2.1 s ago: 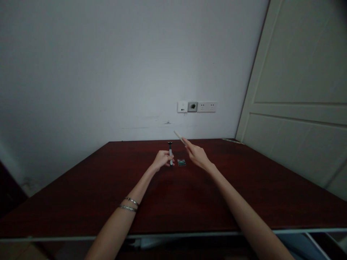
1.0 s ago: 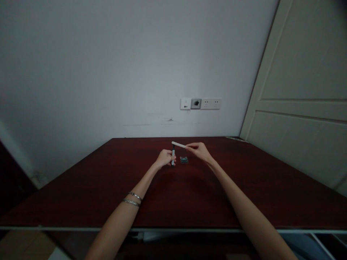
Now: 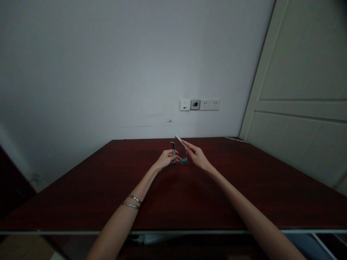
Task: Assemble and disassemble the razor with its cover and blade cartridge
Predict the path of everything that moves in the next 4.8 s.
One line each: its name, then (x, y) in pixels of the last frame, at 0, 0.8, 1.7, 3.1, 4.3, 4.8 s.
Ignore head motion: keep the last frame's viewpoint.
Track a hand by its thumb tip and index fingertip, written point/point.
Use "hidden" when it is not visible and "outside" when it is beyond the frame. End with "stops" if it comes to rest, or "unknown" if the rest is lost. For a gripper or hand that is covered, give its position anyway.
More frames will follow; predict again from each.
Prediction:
white toothbrush: (184, 145) (182, 146) (181, 148) (183, 152) (196, 158) (194, 154)
left hand: (178, 156)/(178, 154) (177, 156)/(177, 154) (174, 155)/(174, 152) (178, 156)/(180, 154) (171, 151)/(174, 148) (173, 152)/(176, 150)
right hand: (186, 149)/(182, 142) (185, 155)/(180, 144) (186, 158)/(180, 146) (186, 160)/(182, 148) (198, 159)/(191, 155) (196, 157)/(190, 152)

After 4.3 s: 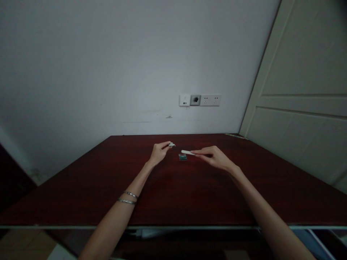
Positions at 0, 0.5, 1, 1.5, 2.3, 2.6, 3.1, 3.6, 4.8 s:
silver and black razor handle: (171, 145) (174, 146) (174, 153) (173, 150) stops
white toothbrush: (195, 155) (193, 150) (186, 143) (188, 142) (189, 165) (185, 168) stops
left hand: (170, 147)/(173, 144) (172, 148)/(174, 146) (179, 156)/(178, 156) (175, 154)/(175, 154) (174, 153)/(175, 152) (174, 153)/(175, 153) (174, 154)/(176, 153) (174, 155)/(175, 153) (176, 152)/(176, 150)
right hand: (197, 155)/(190, 151) (195, 153)/(188, 148) (188, 145)/(183, 140) (190, 144)/(185, 139) (189, 165)/(186, 163) (185, 169)/(181, 168) (186, 169)/(181, 168) (184, 153)/(182, 154) (182, 153)/(181, 154)

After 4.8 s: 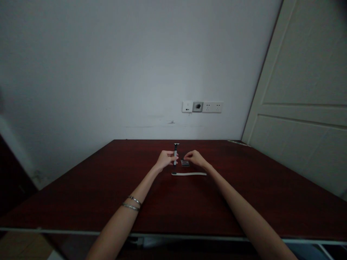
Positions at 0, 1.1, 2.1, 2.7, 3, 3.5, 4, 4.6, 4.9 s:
green and black blade cartridge: (184, 160) (179, 154) (181, 145) (180, 144) stops
right hand: (185, 159)/(184, 160) (182, 157)/(178, 154) (183, 143)/(182, 144) (182, 142)/(180, 143) stops

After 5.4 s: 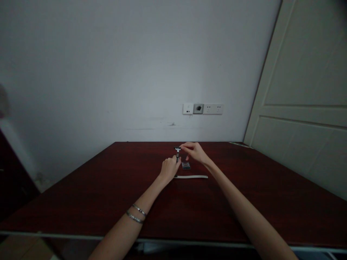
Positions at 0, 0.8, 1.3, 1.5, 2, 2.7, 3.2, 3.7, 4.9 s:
silver and black razor handle: (177, 157) (177, 156) (178, 154) (176, 154) (173, 151) (173, 158) (175, 163) (174, 162) (176, 170)
green and black blade cartridge: (178, 148) (177, 148) (179, 146) (178, 145) (168, 138) (172, 152) (172, 156) (171, 159) hidden
green and black blade cartridge: hidden hidden hidden hidden (166, 163) (166, 163) (166, 163) (166, 163) (177, 159)
left hand: (180, 159)/(177, 160) (179, 157)/(177, 159) (180, 157)/(177, 158) (179, 156)/(176, 156) (174, 147)/(174, 151) (167, 158)/(165, 156) (167, 166)/(166, 163) (168, 167)/(167, 164) (177, 163)/(178, 156)
right hand: (182, 148)/(179, 150) (182, 149)/(178, 150) (183, 147)/(179, 147) (184, 147)/(181, 145) (177, 154)/(176, 156) (172, 164)/(176, 165) (172, 169)/(175, 166) (172, 165)/(175, 165) (178, 157)/(177, 156)

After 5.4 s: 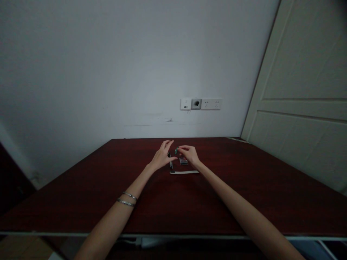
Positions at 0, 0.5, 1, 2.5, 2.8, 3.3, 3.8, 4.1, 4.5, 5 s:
silver and black razor handle: (171, 164) (171, 164) (171, 164) (171, 164) (171, 164) (171, 164) (171, 162) (171, 159) (188, 149) (222, 154)
green and black blade cartridge: hidden hidden hidden (169, 154) (169, 154) (169, 154) (169, 154) (169, 154) (184, 145) (217, 150)
green and black blade cartridge: (176, 151) (176, 148) (176, 153) (184, 160) (184, 160) (184, 159) hidden hidden hidden hidden
left hand: (176, 158)/(175, 142) (175, 150)/(177, 152) (173, 155)/(173, 159) (182, 164)/(184, 155) (182, 164)/(183, 156) (183, 165)/(184, 153) (165, 138)/(166, 138) (164, 141)/(164, 140) (175, 150)/(176, 149) (194, 171)/(194, 168)
right hand: (178, 148)/(177, 149) (178, 147)/(178, 147) (179, 150)/(178, 151) (186, 159)/(186, 159) (186, 159)/(186, 159) (186, 158)/(185, 158) (169, 162)/(172, 160) (170, 163)/(169, 159) (185, 154)/(187, 155) (220, 157)/(221, 158)

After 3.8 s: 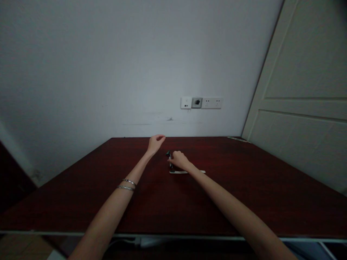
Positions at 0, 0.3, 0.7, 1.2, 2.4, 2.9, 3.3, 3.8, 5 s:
silver and black razor handle: (170, 162) (171, 159) (187, 149) (222, 153) (222, 157) stops
white toothbrush: (185, 172) (185, 172) (185, 172) (185, 172) (191, 160) (233, 155) (233, 159) stops
green and black blade cartridge: (168, 154) (168, 153) (183, 144) (217, 149) stops
left hand: (165, 137)/(165, 137) (163, 141)/(164, 140) (174, 149)/(175, 149) (194, 171)/(193, 168) (189, 158)/(189, 159) (185, 159)/(185, 150) (183, 165)/(185, 155) (181, 163)/(184, 154) (177, 156)/(176, 149)
right hand: (169, 161)/(172, 159) (169, 162)/(169, 158) (185, 153)/(186, 155) (220, 156)/(221, 158) (194, 161)/(195, 164) (233, 157)/(233, 159) (234, 161)/(236, 163) (233, 157)/(236, 161) unknown

